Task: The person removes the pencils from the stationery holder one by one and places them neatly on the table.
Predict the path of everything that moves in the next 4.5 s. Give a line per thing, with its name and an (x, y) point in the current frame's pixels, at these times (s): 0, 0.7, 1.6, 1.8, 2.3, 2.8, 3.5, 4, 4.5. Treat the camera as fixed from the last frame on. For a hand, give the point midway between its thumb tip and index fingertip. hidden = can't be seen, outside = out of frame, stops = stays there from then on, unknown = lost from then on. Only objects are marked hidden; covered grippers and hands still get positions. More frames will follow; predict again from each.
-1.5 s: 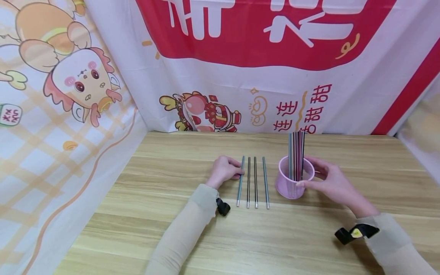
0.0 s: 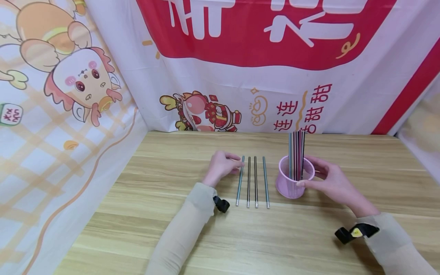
teal pencil: (290, 159) (290, 159) (290, 159) (290, 159) (291, 158) (289, 158) (289, 156) (285, 150) (281, 142)
left hand: (239, 161) (255, 149) (284, 150) (287, 152) (288, 151) (286, 149) (285, 149) (281, 142) (274, 133)

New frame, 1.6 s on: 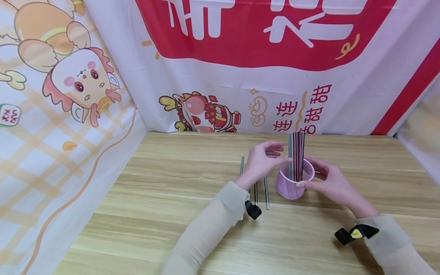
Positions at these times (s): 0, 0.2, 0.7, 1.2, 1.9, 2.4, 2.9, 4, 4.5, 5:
teal pencil: (290, 159) (290, 159) (290, 159) (289, 159) (288, 157) (285, 151) (280, 142) (249, 132) (237, 133) (229, 138)
left hand: (284, 151) (287, 152) (287, 152) (286, 150) (285, 149) (281, 142) (274, 134) (242, 124) (229, 125) (224, 130)

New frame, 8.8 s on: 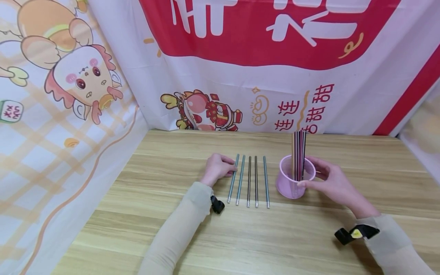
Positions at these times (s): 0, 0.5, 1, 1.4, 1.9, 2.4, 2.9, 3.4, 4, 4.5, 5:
left hand: (232, 165) (232, 162) (240, 149) (260, 149) (280, 151) (287, 152) (290, 152) (289, 151) (289, 148) (288, 146) (285, 141)

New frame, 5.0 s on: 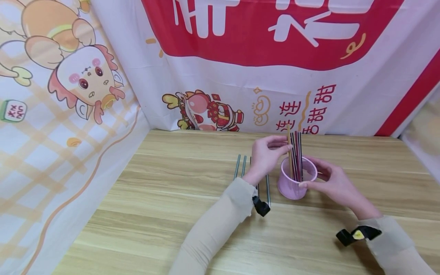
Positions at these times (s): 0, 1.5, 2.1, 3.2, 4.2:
yellow pencil: (289, 153) (260, 134) (240, 138) (226, 164) (226, 177)
left hand: (286, 142) (254, 123) (235, 127) (224, 148) (226, 163)

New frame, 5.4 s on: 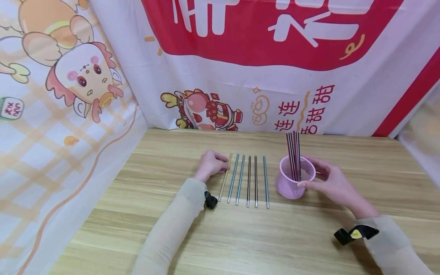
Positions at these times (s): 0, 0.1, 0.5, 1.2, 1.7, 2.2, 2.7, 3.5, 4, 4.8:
magenta pencil: hidden hidden hidden hidden (290, 159) (290, 159) (290, 159) (290, 158) (287, 155) (281, 144)
left hand: (226, 163) (225, 163) (226, 153) (250, 148) (266, 150) (282, 153) (287, 153) (287, 149) (284, 146) (276, 135)

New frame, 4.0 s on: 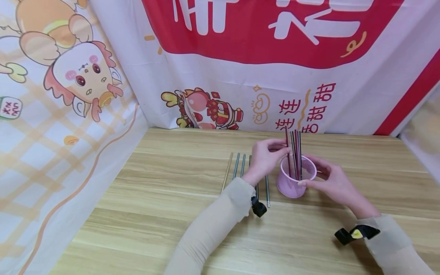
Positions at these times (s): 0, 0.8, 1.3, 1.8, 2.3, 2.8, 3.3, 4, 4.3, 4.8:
magenta pencil: (288, 154) (281, 142) (274, 135) (259, 132) (243, 131) (232, 135) (223, 146) (219, 164) (218, 170) (219, 173)
left hand: (285, 145) (277, 133) (267, 125) (251, 122) (237, 123) (226, 125) (221, 134) (219, 152) (219, 157) (219, 162)

